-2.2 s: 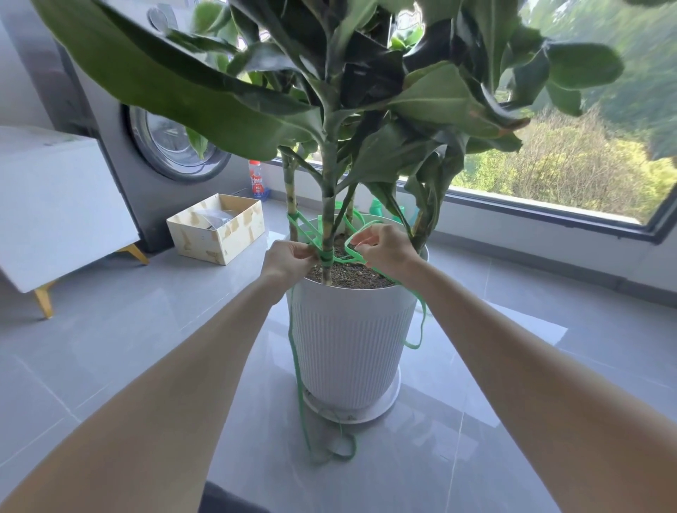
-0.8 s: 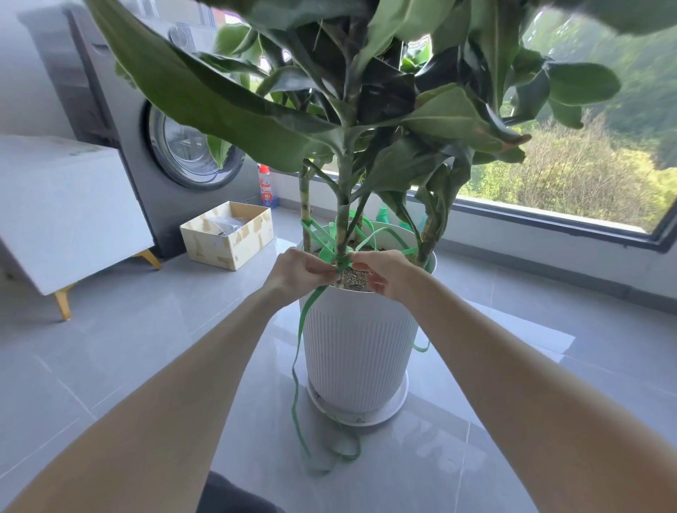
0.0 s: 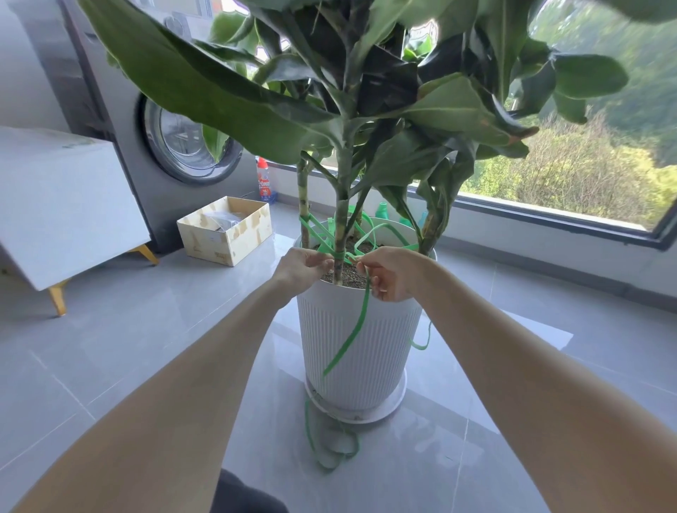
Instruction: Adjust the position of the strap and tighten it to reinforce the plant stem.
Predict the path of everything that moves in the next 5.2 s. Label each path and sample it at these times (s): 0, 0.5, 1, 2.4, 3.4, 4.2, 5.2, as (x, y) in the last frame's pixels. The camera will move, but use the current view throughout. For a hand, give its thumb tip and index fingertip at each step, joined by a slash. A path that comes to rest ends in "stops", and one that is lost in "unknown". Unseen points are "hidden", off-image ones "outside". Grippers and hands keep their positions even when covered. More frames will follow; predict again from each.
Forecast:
green plastic strap: (344, 257) (341, 256) (344, 258) (349, 261) (353, 263) (356, 269) (355, 263)
left hand: (333, 261)/(332, 258) (324, 257)/(325, 264) (332, 260)/(328, 254) (345, 259)/(330, 252) (348, 259)/(331, 258) (344, 256)/(343, 269) (344, 273)/(344, 274)
right hand: (358, 264)/(359, 269) (353, 266)/(349, 259) (360, 258)/(359, 257) (362, 269)/(360, 267) (367, 270)/(373, 275) (369, 302)/(369, 302) (380, 329)/(373, 322)

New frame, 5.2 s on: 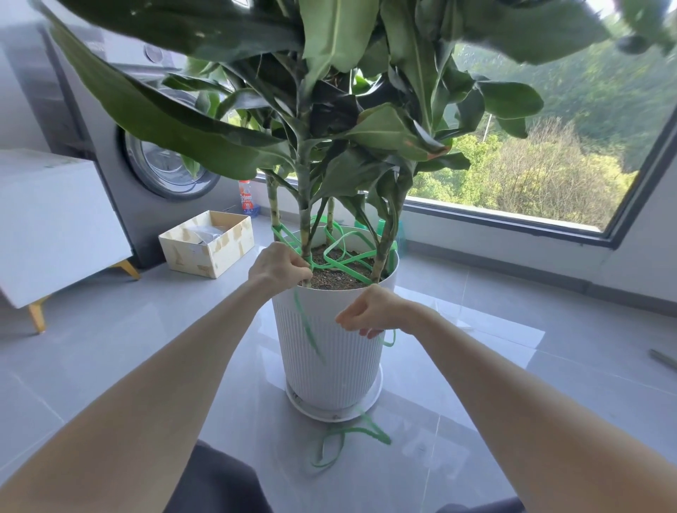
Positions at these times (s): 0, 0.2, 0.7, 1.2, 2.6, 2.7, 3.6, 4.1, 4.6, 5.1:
green plastic strap: (319, 267) (317, 266) (311, 264) stops
left hand: (310, 275)/(310, 276) (310, 273)/(311, 277) (309, 274)/(309, 280) (309, 271)/(311, 275) (289, 275)/(295, 268) (294, 269)/(295, 265) (302, 263)/(291, 254) (304, 256)/(294, 250) (302, 264)/(298, 260) (302, 262)/(307, 256)
right hand: (342, 325)/(337, 319) (347, 287)/(347, 287) (319, 259)/(318, 259) (315, 254)/(313, 255) (314, 253)/(317, 256) (315, 253)/(317, 256) (313, 256)/(318, 249) (328, 250)/(331, 246) (332, 251)/(336, 250) (336, 250)/(338, 251)

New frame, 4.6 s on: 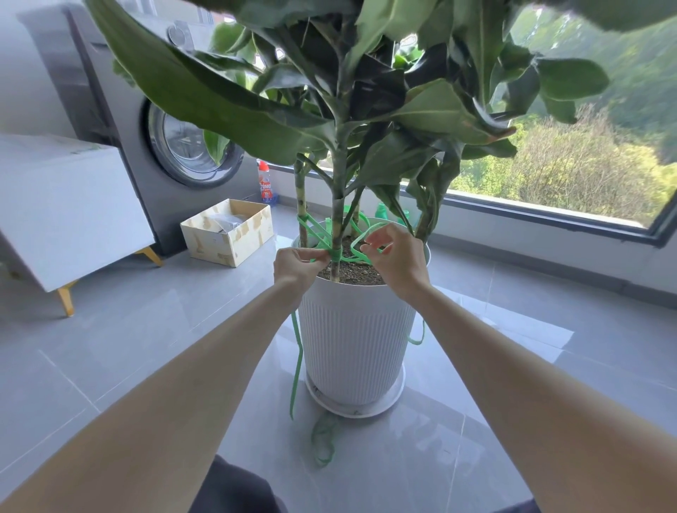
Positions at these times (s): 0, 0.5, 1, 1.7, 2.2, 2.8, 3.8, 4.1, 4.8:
green plastic strap: (336, 255) (336, 255) (335, 254) (335, 255) (334, 255) (337, 255) (362, 260) (379, 262) (382, 262)
left hand: (331, 257)/(326, 253) (331, 255)/(335, 249) (332, 255)/(330, 249) (330, 255)/(318, 253) (331, 256)/(315, 251) (333, 258)/(330, 252) (331, 255)/(329, 255) (361, 249)/(358, 247) (364, 257)/(364, 250)
right hand: (364, 244)/(367, 243) (368, 243)/(369, 244) (366, 246)/(358, 241) (345, 258)/(339, 242) (335, 256)/(340, 254) (351, 256)/(366, 268) (395, 255)/(405, 278) (405, 259)/(419, 281) (398, 247)/(413, 270)

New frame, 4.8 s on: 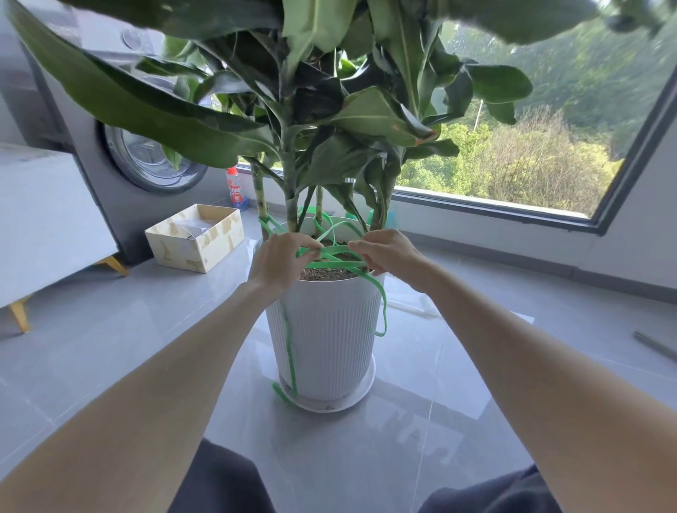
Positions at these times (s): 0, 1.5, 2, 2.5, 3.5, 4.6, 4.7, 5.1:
green plastic strap: (336, 257) (365, 254) (366, 261) (354, 262) (386, 252) (390, 250) (391, 252) (398, 257)
left hand: (320, 253)/(320, 247) (346, 241)/(341, 253) (351, 239)/(346, 243) (353, 240)/(347, 242) (353, 259)/(359, 229) (343, 264)/(346, 242) (358, 270)/(364, 244) (382, 270)/(388, 248)
right hand: (351, 242)/(365, 263) (391, 236)/(381, 240) (381, 250)/(358, 242) (389, 257)/(362, 242) (425, 261)/(416, 256) (425, 252)/(418, 256) (421, 260)/(410, 259) (430, 252)/(442, 248)

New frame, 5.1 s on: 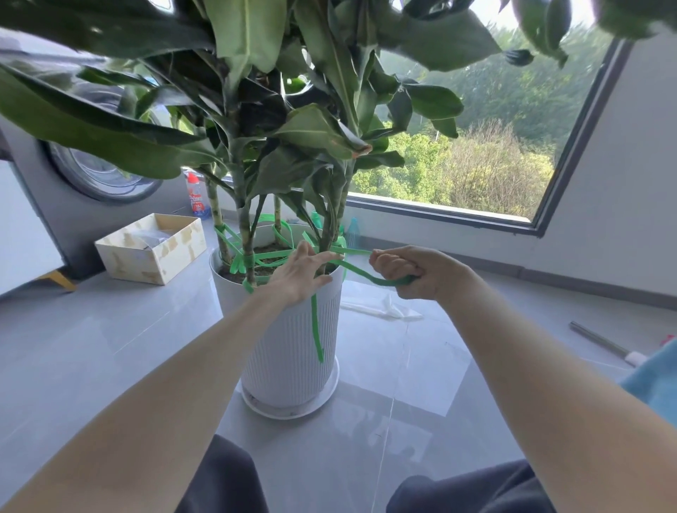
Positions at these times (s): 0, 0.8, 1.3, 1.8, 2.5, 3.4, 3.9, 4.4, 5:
green plastic strap: (347, 261) (338, 252) (312, 278) (301, 285) (313, 285) (342, 245) (332, 258) (319, 257) (331, 254)
left hand: (333, 274)/(340, 253) (331, 252)/(325, 268) (292, 303)/(276, 322) (275, 310)/(268, 325) (237, 325)/(234, 330) (273, 299)/(273, 299) (258, 288)/(253, 302) (256, 265)/(243, 269) (268, 272)/(260, 294)
right hand: (374, 256)/(384, 251) (375, 262)/(373, 269) (360, 274)/(357, 281) (321, 290)/(330, 292) (357, 281)/(354, 288) (346, 260)/(362, 250) (344, 268)/(344, 253) (329, 251)/(332, 251) (340, 254)/(341, 254)

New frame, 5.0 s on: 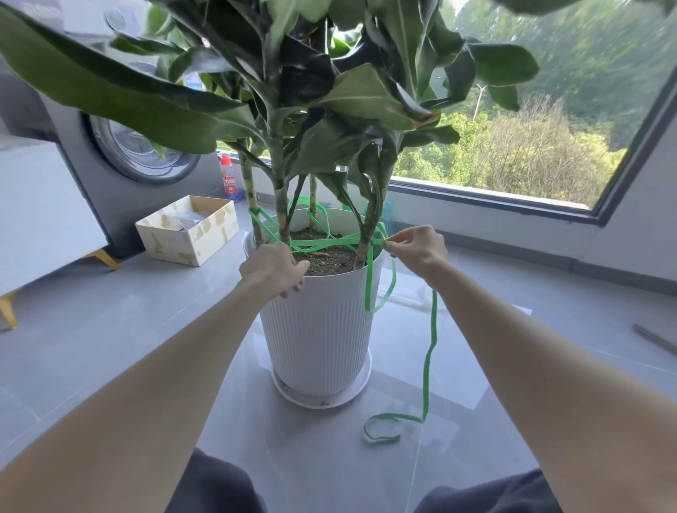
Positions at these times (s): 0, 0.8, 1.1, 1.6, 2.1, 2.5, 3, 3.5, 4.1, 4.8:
green plastic strap: (372, 242) (383, 239) (385, 238) (383, 241) (383, 247) (380, 244) (375, 242) (377, 248) (374, 257) (371, 272)
left hand: (305, 260)/(297, 283) (375, 286)/(375, 297) (356, 318)/(348, 320) (327, 279)/(326, 294) (365, 230)/(349, 220) (388, 218)/(361, 221) (376, 215)/(356, 225) (381, 216)/(359, 226) (382, 216)/(357, 249) (366, 252)/(360, 261)
right hand: (383, 242)/(384, 242) (406, 234)/(397, 232) (416, 239)/(413, 255) (412, 247)/(395, 253) (414, 252)/(401, 256) (380, 244)/(375, 242) (390, 245)/(388, 261) (391, 259)/(379, 270) (376, 270)/(369, 276) (369, 292)/(364, 296)

